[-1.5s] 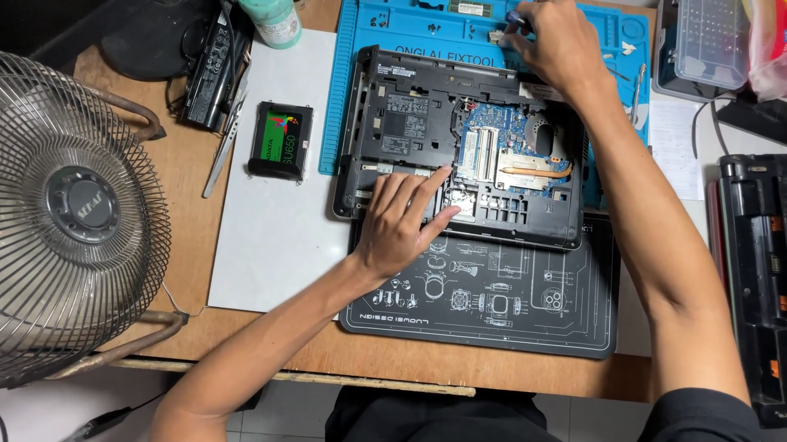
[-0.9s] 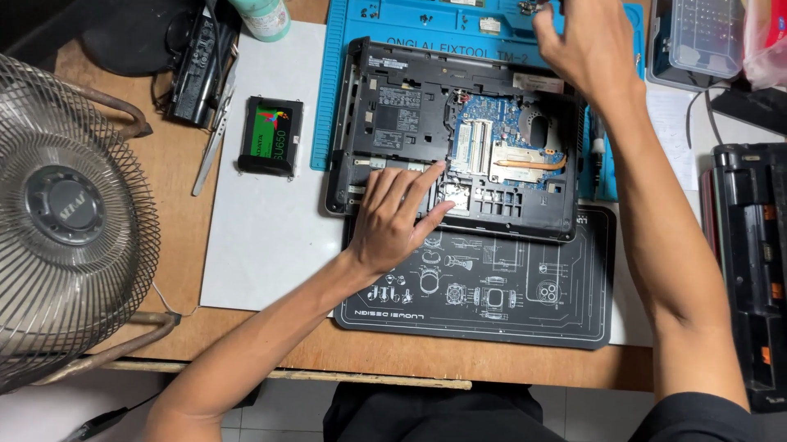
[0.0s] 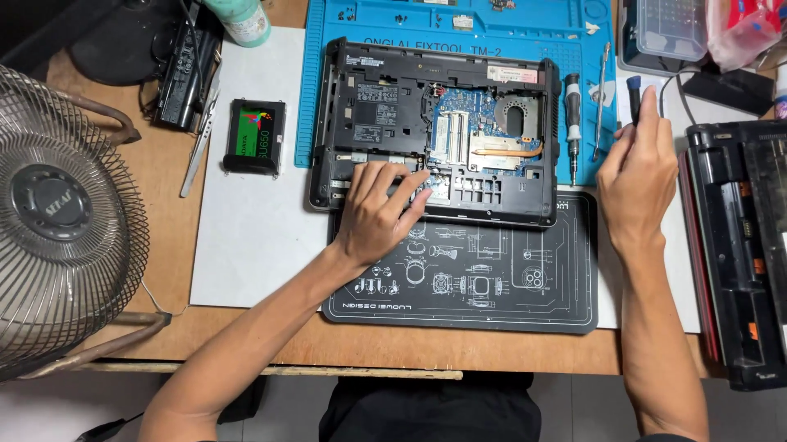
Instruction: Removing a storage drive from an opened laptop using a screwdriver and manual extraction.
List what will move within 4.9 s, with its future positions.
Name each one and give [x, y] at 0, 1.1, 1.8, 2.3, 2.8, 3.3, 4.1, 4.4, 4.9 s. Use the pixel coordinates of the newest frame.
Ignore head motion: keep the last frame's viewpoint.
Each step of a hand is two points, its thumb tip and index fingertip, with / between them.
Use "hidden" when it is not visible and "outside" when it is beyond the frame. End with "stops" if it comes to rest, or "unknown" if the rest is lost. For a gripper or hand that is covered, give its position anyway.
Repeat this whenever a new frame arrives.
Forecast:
gray and black precision screwdriver: [573, 123] [573, 123] [573, 123] [576, 115] [611, 110] [664, 133] [628, 175] [626, 182] [623, 198]
thin dark blue screwdriver: [636, 108] [655, 106] [649, 118] stops
right hand: [631, 132]/[652, 87] [646, 137]/[638, 115] [645, 149]/[640, 130] [575, 145]/[592, 118] [631, 145]/[627, 121] [615, 132]/[650, 123] [589, 193]/[668, 171] [588, 197]/[667, 179] [585, 212]/[665, 198]

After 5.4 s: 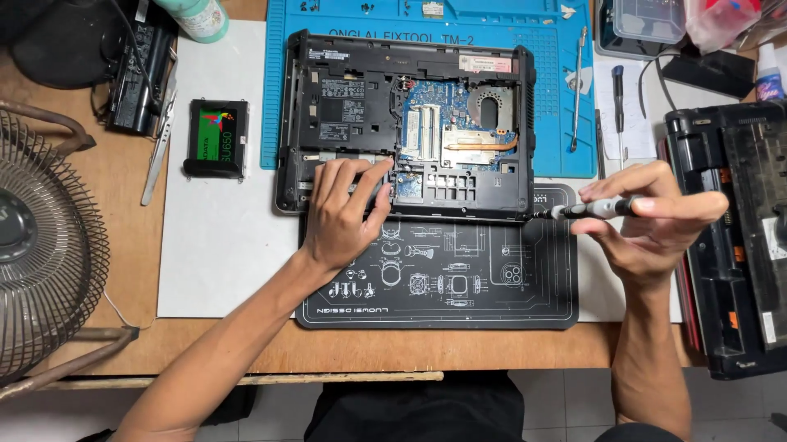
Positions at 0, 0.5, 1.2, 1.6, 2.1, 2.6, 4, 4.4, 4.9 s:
gray and black precision screwdriver: [596, 209] [598, 205] [590, 209] [597, 216] [593, 214] [592, 204] [588, 183] [611, 197] [619, 187]
left hand: [384, 182]/[387, 163] [386, 181]/[389, 162] [536, 216]/[553, 184] [577, 244]/[565, 219] [562, 240]/[568, 210] [549, 233]/[547, 216] [522, 236]/[524, 201] [533, 219]/[530, 207] [531, 180]/[524, 183]
right hand: [565, 233]/[647, 201] [592, 217]/[655, 201] [601, 223]/[647, 211] [597, 236]/[653, 223] [595, 223]/[648, 217] [595, 211]/[645, 208] [589, 190]/[649, 156] [609, 204]/[698, 183] [621, 191]/[657, 161]

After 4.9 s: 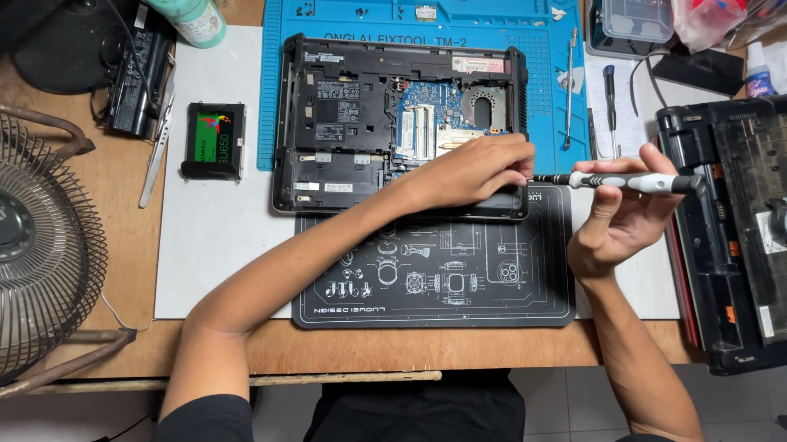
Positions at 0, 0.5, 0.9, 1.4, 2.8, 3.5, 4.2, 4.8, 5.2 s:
gray and black precision screwdriver: [611, 182] [596, 182] [602, 174] [607, 178] [587, 202] stops
left hand: [524, 177]/[518, 180] [515, 159]/[517, 161] [513, 163]/[519, 160] [515, 160]/[521, 156] outside/[374, 5] [345, 10]/[361, 13] [416, 30]/[411, 10] [367, 6]/[370, 8] [369, 7]/[373, 6]
right hand: [612, 184]/[647, 154] [588, 185]/[601, 158] [592, 174]/[584, 156] [581, 171]/[578, 158] [556, 192]/[561, 180] stops

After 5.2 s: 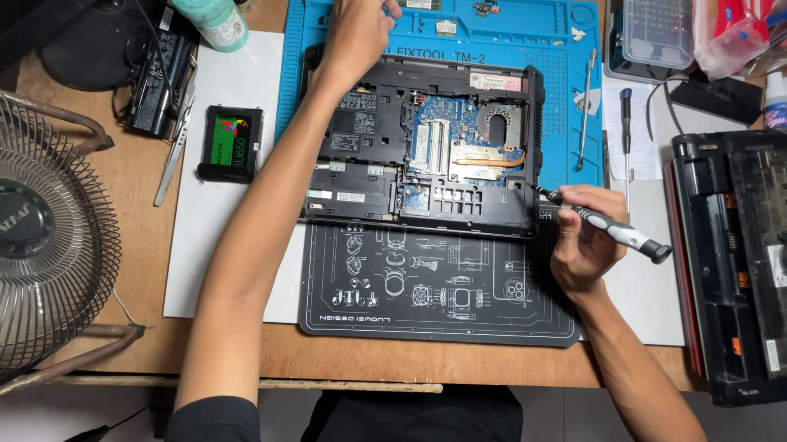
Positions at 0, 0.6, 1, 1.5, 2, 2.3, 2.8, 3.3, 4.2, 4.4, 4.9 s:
gray and black precision screwdriver: [603, 223] [623, 205] [621, 210] [563, 225] [521, 219] [498, 199] [503, 197] [507, 195] [509, 197] [506, 198] [511, 192]
left hand: [389, 18]/[393, 18] [530, 154]/[532, 155] [529, 183]/[529, 183] [531, 174]/[530, 175] [493, 202]/[505, 213] [477, 205]/[495, 218] [486, 229]/[482, 228] [485, 223]/[493, 225] [484, 222]/[492, 223] [477, 219]/[500, 197] [492, 216]/[489, 219]
right hand: [569, 209]/[573, 198] [595, 202]/[705, 226] [596, 211]/[697, 220] [525, 223]/[612, 233] [494, 226]/[564, 213] [492, 208]/[535, 171] [523, 206]/[538, 182] [521, 211]/[551, 185] [522, 218]/[558, 193] [523, 217]/[561, 190] [517, 212]/[555, 184]

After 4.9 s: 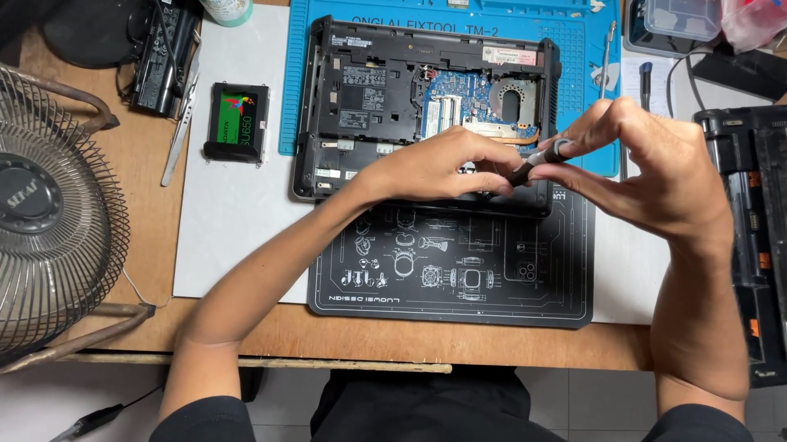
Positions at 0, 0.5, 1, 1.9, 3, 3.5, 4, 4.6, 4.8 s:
gray and black precision screwdriver: [534, 165] [534, 164] [532, 175] stops
left hand: [512, 191]/[509, 194] [513, 191]/[505, 196] [510, 196]/[513, 199] [506, 202]/[501, 200] [509, 203]/[526, 190] [506, 201]/[510, 199] [511, 207]/[508, 194] [507, 200]/[517, 199] [506, 196]/[510, 197]
right hand: [539, 186]/[581, 155] [536, 188]/[583, 155] [537, 201]/[572, 167] [528, 211]/[569, 188] [535, 202]/[567, 181] [539, 198]/[574, 183] stops

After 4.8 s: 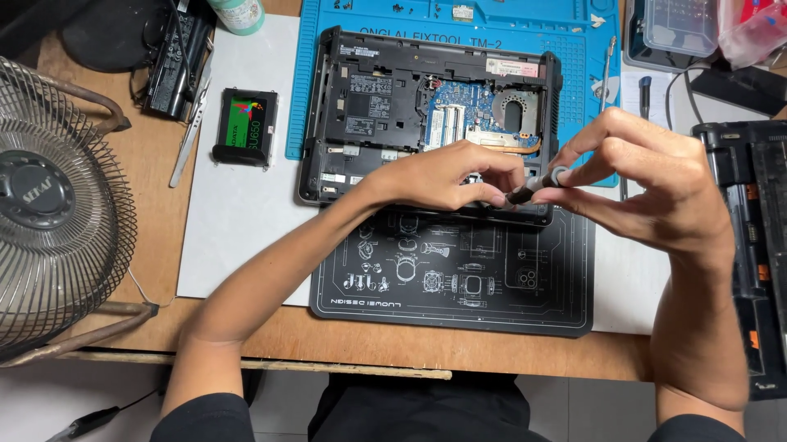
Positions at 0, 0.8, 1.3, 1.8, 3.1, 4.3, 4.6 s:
gray and black precision screwdriver: [532, 187] [533, 186] [533, 181] [518, 186] [518, 179] [599, 120] [604, 98]
left hand: [506, 203]/[511, 204] [507, 213]/[516, 202] [509, 207]/[514, 199] [480, 213]/[483, 199] [481, 211]/[485, 196] [505, 162]/[497, 163] [500, 145]/[497, 149]
right hand: [538, 203]/[573, 188] [539, 205]/[569, 187] [536, 201]/[570, 177] [538, 196]/[568, 172] [542, 190]/[561, 162] [612, 116]/[694, 92] [613, 104]/[702, 66]

